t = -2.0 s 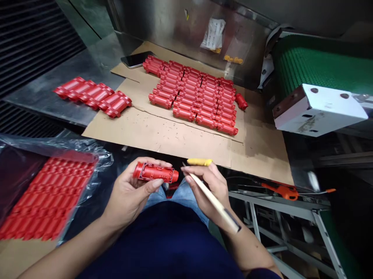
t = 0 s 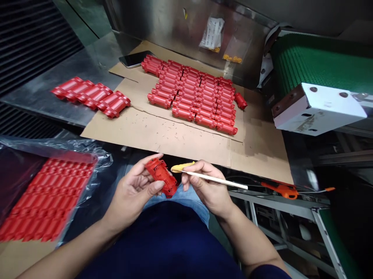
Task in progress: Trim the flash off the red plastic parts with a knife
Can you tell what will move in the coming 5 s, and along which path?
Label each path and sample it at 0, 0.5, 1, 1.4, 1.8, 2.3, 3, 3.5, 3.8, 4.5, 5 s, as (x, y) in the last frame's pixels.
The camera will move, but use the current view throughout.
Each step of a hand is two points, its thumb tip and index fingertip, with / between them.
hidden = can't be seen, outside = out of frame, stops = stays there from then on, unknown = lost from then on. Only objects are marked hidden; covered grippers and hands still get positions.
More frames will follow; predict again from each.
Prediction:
cream-handled trimming knife: (211, 179) (217, 203) (206, 211) (206, 221) (218, 184) (202, 212) (227, 178) (199, 217) (199, 218) (201, 221) (205, 221)
red plastic tube part: (162, 177) (155, 172) (156, 173) (161, 177) (157, 173) (151, 176) (159, 174) (156, 183) (156, 183) (154, 185) (158, 178)
left hand: (165, 181)/(161, 155) (159, 178)/(153, 150) (157, 173)/(159, 151) (159, 172)/(166, 156) (158, 176)/(155, 149) (159, 182)/(150, 166) (160, 177)/(158, 163) (164, 187)/(162, 174) (165, 188)/(163, 174) (162, 190)/(160, 176) (160, 184)/(154, 156)
right hand: (189, 178)/(187, 172) (195, 231)/(182, 221) (180, 199)/(174, 188) (181, 198)/(173, 200) (196, 172)/(193, 166) (182, 191)/(178, 179) (203, 173)/(200, 167) (177, 194)/(170, 184) (177, 195)/(168, 185) (178, 198)/(169, 189) (180, 196)/(173, 195)

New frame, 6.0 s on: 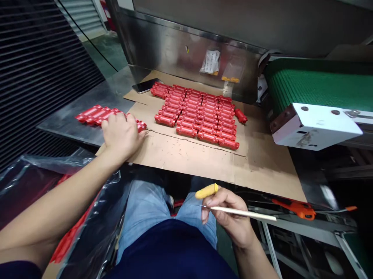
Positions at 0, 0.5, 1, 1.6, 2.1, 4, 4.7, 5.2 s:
cream-handled trimming knife: (239, 212) (247, 194) (148, 126) (153, 115) hidden (148, 123) (142, 120) (194, 147)
red plastic tube part: (138, 129) (138, 129) (139, 130) (143, 130) (139, 131) (144, 129) (139, 129) (130, 125)
left hand: (147, 129)/(138, 121) (156, 128)/(157, 121) (141, 131)/(138, 118) (142, 130)/(141, 119) (141, 129)/(124, 106) (100, 113)/(95, 110) (99, 112)/(94, 107) (159, 115)/(163, 117)
right hand: (216, 214)/(208, 206) (219, 175)/(215, 179) (155, 131)/(156, 129) (153, 125)/(158, 123) unknown

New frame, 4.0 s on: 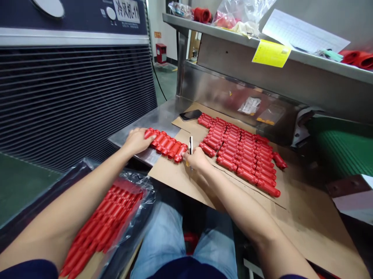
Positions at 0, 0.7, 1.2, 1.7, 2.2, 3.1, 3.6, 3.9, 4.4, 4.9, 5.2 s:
cream-handled trimming knife: (191, 151) (187, 147) (265, 203) (272, 259) (268, 269) outside outside outside outside outside outside
red plastic tube part: (207, 150) (207, 150) (207, 150) (220, 239) (219, 241) (209, 226) (210, 229) (209, 230) (209, 231) (208, 236) (210, 241)
left hand: (155, 135)/(149, 131) (153, 133)/(149, 128) (207, 148)/(209, 150) (232, 254)/(232, 238) (218, 236)/(213, 242) (218, 227)/(210, 210) (221, 226)/(212, 212) (220, 226)/(212, 212) (220, 226)/(212, 213) (220, 225)/(222, 217) (223, 229)/(225, 223)
right hand: (182, 153)/(185, 153) (178, 146)/(181, 147) (243, 197)/(240, 203) (254, 249)/(248, 250) (247, 250)/(242, 260) (250, 261)/(251, 253) outside/(247, 268) outside/(246, 271) outside/(243, 272) outside outside

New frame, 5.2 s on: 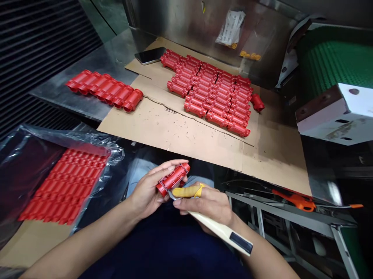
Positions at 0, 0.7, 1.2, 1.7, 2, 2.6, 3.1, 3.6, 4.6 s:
cream-handled trimming knife: (212, 225) (209, 239) (216, 219) (217, 221) (218, 223) (212, 229) (220, 215) (218, 219) hidden
red plastic tube part: (173, 179) (174, 179) (167, 169) (167, 172) (166, 173) (167, 171) (170, 170) (167, 172) (171, 171)
left hand: (176, 165)/(185, 162) (178, 165)/(186, 162) (170, 172)/(157, 162) (170, 175)/(158, 164) (170, 177)/(155, 165) (170, 170)/(157, 161) (169, 169)/(161, 159) (167, 176)/(156, 164) (170, 167)/(162, 160)
right hand: (182, 210)/(172, 203) (176, 211)/(167, 200) (193, 195)/(190, 184) (194, 198)/(189, 187) (193, 198)/(189, 190) (192, 197)/(185, 191) (216, 240)/(198, 228) (197, 193)/(192, 183) unknown

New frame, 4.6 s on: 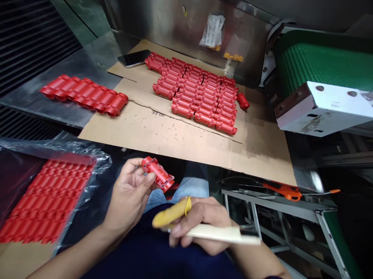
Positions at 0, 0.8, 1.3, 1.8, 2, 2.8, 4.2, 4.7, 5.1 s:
cream-handled trimming knife: hidden (199, 216) (202, 226) (206, 219) (205, 218) (213, 217) (216, 174) (193, 170) (206, 173)
red plastic tube part: (158, 174) (160, 180) (160, 181) (162, 184) (162, 184) (165, 187) (167, 185) (169, 185) (165, 182)
left hand: (156, 170)/(149, 164) (166, 188)/(160, 181) (166, 187)/(158, 181) (167, 189)/(161, 181) (166, 190)/(161, 181) (163, 187)/(159, 174) (164, 185)/(163, 168) (169, 193)/(170, 178) (165, 184)/(160, 167)

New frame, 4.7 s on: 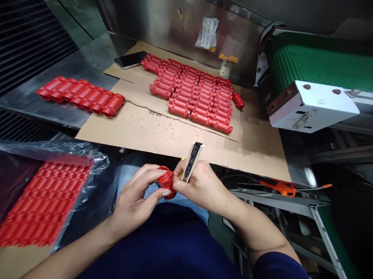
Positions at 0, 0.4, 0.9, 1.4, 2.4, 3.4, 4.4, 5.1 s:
cream-handled trimming knife: (189, 167) (202, 169) (211, 188) (209, 191) (206, 195) (208, 188) (198, 224) (207, 206)
red plastic tube part: (166, 181) (162, 178) (158, 175) (161, 181) stops
left hand: (166, 190)/(167, 175) (162, 181)/(157, 164) (157, 177)/(150, 164) (159, 182)/(156, 167) (159, 181)/(155, 167) (157, 177)/(155, 162) (159, 178)/(152, 164) (160, 181)/(154, 167)
right hand: (178, 177)/(177, 183) (182, 186)/(182, 189) (188, 174)/(182, 167) (183, 182)/(176, 177) (179, 186)/(171, 179) (187, 188)/(184, 176) (174, 204)/(168, 190) (179, 193)/(174, 182)

